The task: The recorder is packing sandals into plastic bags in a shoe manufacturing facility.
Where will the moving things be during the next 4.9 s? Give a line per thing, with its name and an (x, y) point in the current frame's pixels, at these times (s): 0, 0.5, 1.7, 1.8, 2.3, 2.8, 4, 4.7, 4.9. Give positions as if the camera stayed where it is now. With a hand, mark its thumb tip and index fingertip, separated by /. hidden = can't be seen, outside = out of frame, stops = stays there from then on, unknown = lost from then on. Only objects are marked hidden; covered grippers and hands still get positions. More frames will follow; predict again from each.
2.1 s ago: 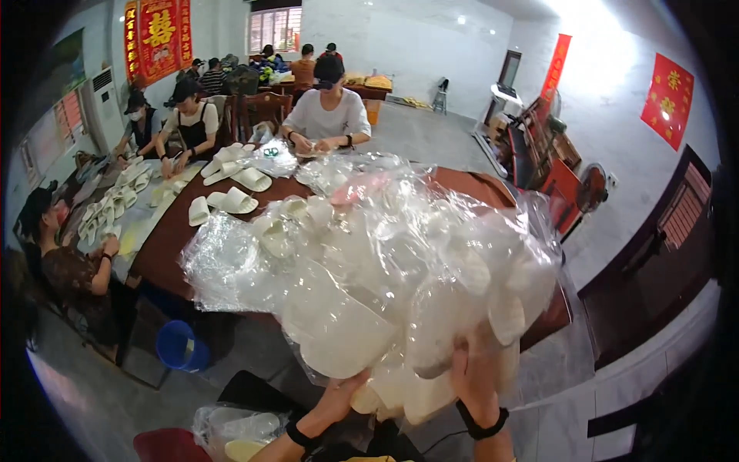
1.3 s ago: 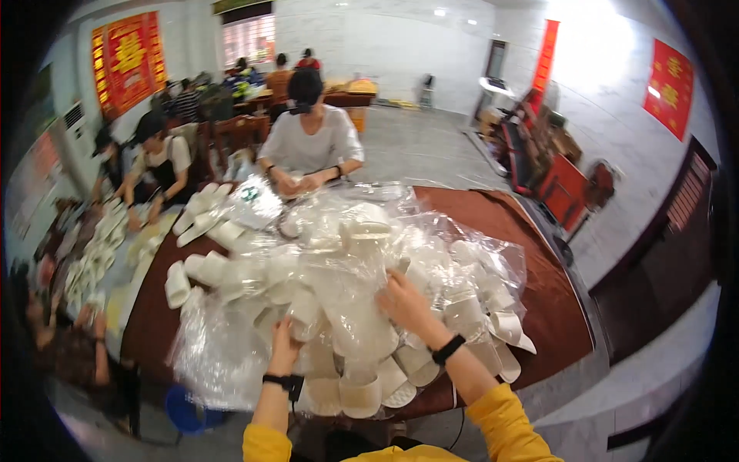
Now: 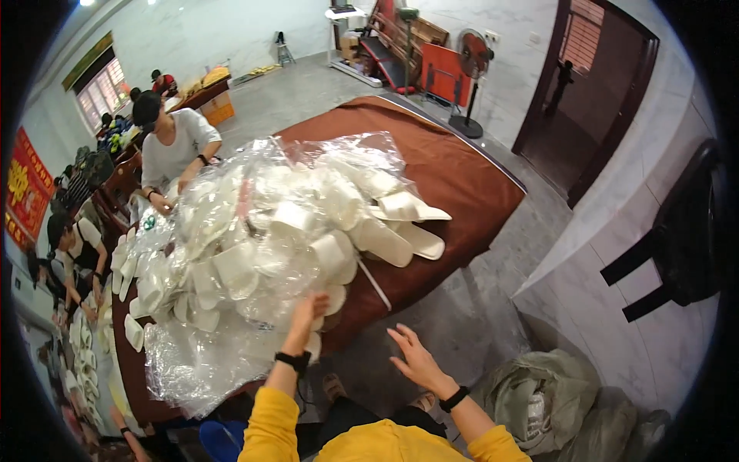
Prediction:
pair of white sandals: hidden (194, 316) (194, 316) (194, 316) (194, 316) (194, 316) (109, 317) (89, 332) (94, 339)
clear plastic bag: hidden (194, 316) (194, 316) (194, 316) (194, 316) (194, 316) (98, 313) (75, 337) (76, 338)
left hand: (311, 291)/(327, 296) (252, 360)/(250, 335) (149, 381)/(135, 367) (157, 390)/(147, 376) (155, 401)/(142, 382) (151, 398)/(143, 384) (149, 399)/(152, 395) (130, 388)/(131, 382) (127, 385)/(127, 377)
right hand: (391, 361)/(391, 334) (270, 326)/(271, 289) (181, 379)/(167, 374) (176, 391)/(156, 380) (179, 398)/(168, 390) (185, 404)/(164, 399) (72, 313)/(75, 312) (51, 321)/(51, 320) (48, 311)/(50, 309)

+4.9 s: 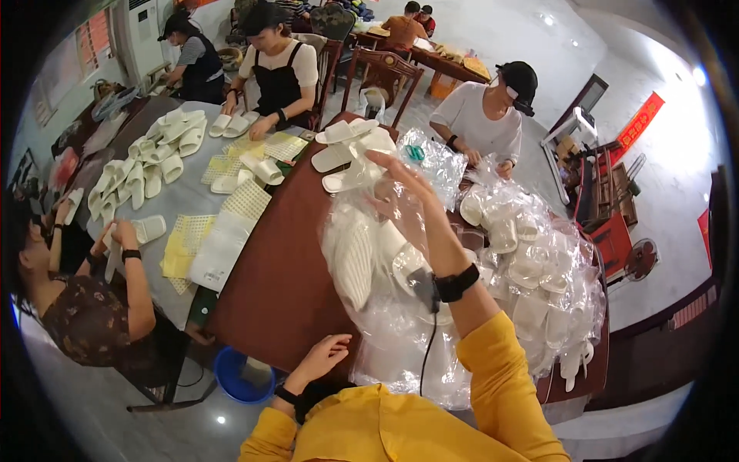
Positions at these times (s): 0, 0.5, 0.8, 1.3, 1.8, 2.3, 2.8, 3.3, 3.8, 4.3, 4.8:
stack of clear plastic bags: (404, 352) (404, 352) (404, 352) (404, 352) (404, 352) (423, 353) (437, 343) (414, 349) stops
pair of white sandals: (352, 256) (335, 246) (301, 250) stops
clear plastic bag: (364, 248) (420, 219) (418, 321) (448, 343) (437, 350) (443, 355) hidden hidden hidden hidden hidden
pair of white sandals: hidden hidden (456, 278) (456, 278) (456, 278) (456, 278) (456, 278) (456, 278) (443, 262) (334, 283) (345, 283)
clear plastic bag: hidden hidden (456, 278) (456, 278) (456, 278) (456, 278) (456, 278) (456, 278) (445, 259) (344, 284) (338, 299)
left hand: (347, 352)/(350, 339) (334, 276)/(333, 264) (335, 302)/(337, 293) (398, 333)/(394, 295) (403, 327)/(414, 299) (413, 380)/(434, 356) (436, 364)/(448, 335) (410, 382)/(426, 355) (392, 376)/(402, 353) (339, 319)/(355, 309) (292, 315)/(307, 305)
right hand: (407, 161)/(382, 150) (487, 173)/(473, 132) (500, 285)/(486, 271) (529, 330)/(517, 323) (446, 373)/(462, 347) (511, 335)/(509, 318) (532, 309)/(528, 291) (480, 356)/(479, 337) (452, 297)/(450, 273) (406, 220)/(396, 202) (362, 342)/(361, 310)

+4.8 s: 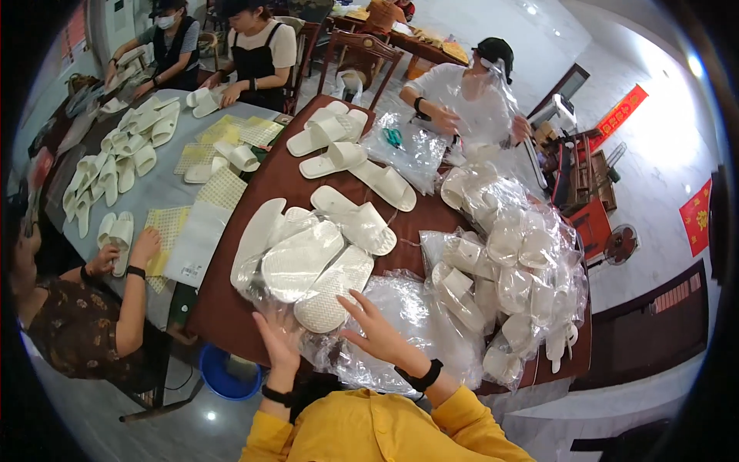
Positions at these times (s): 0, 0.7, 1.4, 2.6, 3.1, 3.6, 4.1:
stack of clear plastic bags: (398, 329) (398, 329) (398, 329) (398, 329) (420, 329) (405, 334) (405, 334)
pair of white sandals: (318, 271) (305, 262) (316, 232) (356, 279) stops
clear plastic bag: (312, 289) (300, 271) (247, 155) (401, 322) (422, 331) hidden hidden
pair of white sandals: (460, 298) (460, 298) (460, 298) (460, 298) (460, 298) (460, 298) (451, 265)
clear plastic bag: (460, 298) (460, 298) (460, 298) (460, 298) (460, 298) (460, 298) (460, 266)
left hand: (265, 310)/(280, 298) (278, 274)/(272, 273) (244, 147)/(218, 103) (405, 360)/(410, 328) (437, 370)/(443, 339) (428, 372)/(431, 347) (407, 364)/(407, 344)
right hand: (340, 334)/(337, 300) (380, 376)/(385, 343) (362, 367)/(362, 331) (448, 348)/(458, 325) (511, 301)/(510, 287) (470, 329)/(471, 311) (472, 284)/(466, 277)

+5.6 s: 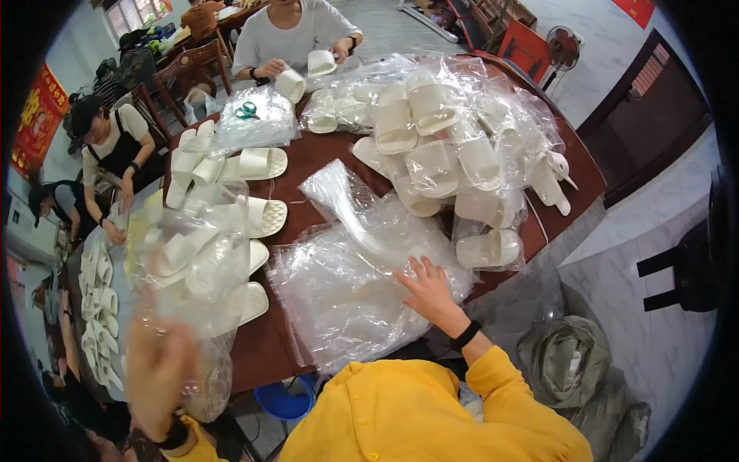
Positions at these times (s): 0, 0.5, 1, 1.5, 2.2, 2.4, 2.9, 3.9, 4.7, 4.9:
stack of clear plastic bags: (364, 289) (362, 284) (359, 277) (364, 279) (365, 281) (365, 281) (365, 281) (365, 281) (365, 281) (372, 276)
clear plastic bag: (196, 277) (346, 288) (357, 280) hidden hidden hidden hidden hidden hidden hidden
pair of white sandals: (433, 170) (433, 170) (433, 170) (433, 170) (433, 165) (418, 158) (197, 238) (208, 258) stops
clear plastic bag: (433, 170) (433, 170) (433, 170) (433, 170) (432, 165) (411, 160) (141, 263) (322, 301) (359, 280) (366, 282)
left hand: (166, 322)/(141, 273) (408, 281)/(387, 269) (414, 254)/(404, 239) (359, 333)/(370, 304) (366, 347)/(372, 329) (361, 351)/(367, 333) (348, 352)/(347, 332) (299, 332)/(302, 318) (374, 328)/(362, 288) (375, 336)/(373, 298)
right hand: (407, 297)/(398, 273) (440, 242)/(430, 231) (425, 255)/(412, 242) (431, 255)/(418, 245) (438, 171)/(445, 170) (427, 173)/(436, 159) (111, 221)/(124, 217) (392, 280)/(383, 235) (427, 269)/(418, 245) (438, 226)/(428, 209)

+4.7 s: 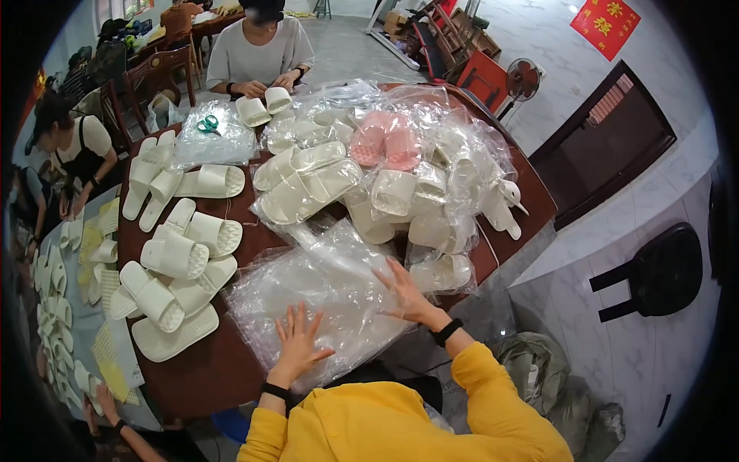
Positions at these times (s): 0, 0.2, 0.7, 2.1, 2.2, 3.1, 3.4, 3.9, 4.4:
pair of white sandals: (306, 185) (306, 185) (306, 185) (140, 277) (140, 281) (172, 274) stops
clear plastic bag: (306, 185) (306, 185) (306, 185) (120, 269) (109, 263) (40, 139) (210, 292) (305, 322) (308, 311)
left hand: (335, 354)/(322, 314) (336, 362)/(332, 325) (338, 350)/(331, 317) (80, 196)/(83, 190) (56, 205)/(57, 199) unknown
right hand: (386, 295)/(377, 271) (397, 252)/(386, 236) (375, 244)/(355, 228) (359, 345)/(345, 333) (361, 345)/(347, 333) (355, 350)/(337, 334) (287, 364)/(282, 335) (404, 271)/(379, 267) (383, 286)/(372, 275)

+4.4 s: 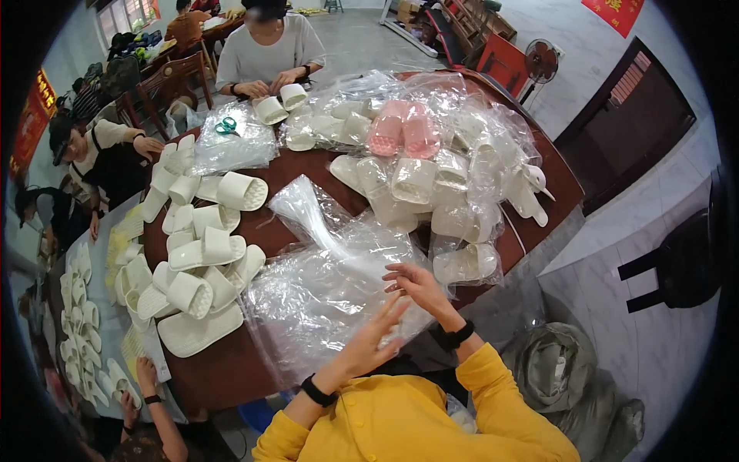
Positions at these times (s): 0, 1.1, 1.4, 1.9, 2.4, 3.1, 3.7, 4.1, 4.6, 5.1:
stack of clear plastic bags: (335, 295) (350, 292) (340, 300) stops
clear plastic bag: (323, 306) (342, 304) hidden hidden hidden hidden hidden hidden hidden hidden
left hand: (401, 348)/(405, 300) (388, 320)/(371, 284) (377, 331)/(358, 295) unknown
right hand: (397, 280)/(387, 269) (400, 214)/(385, 193) (411, 298)/(411, 257) (409, 286)/(410, 279) (406, 281)/(407, 269) (411, 286)/(414, 285) (430, 289)/(431, 285) (583, 318)/(578, 314) (518, 331)/(516, 328) (301, 365)/(282, 333)

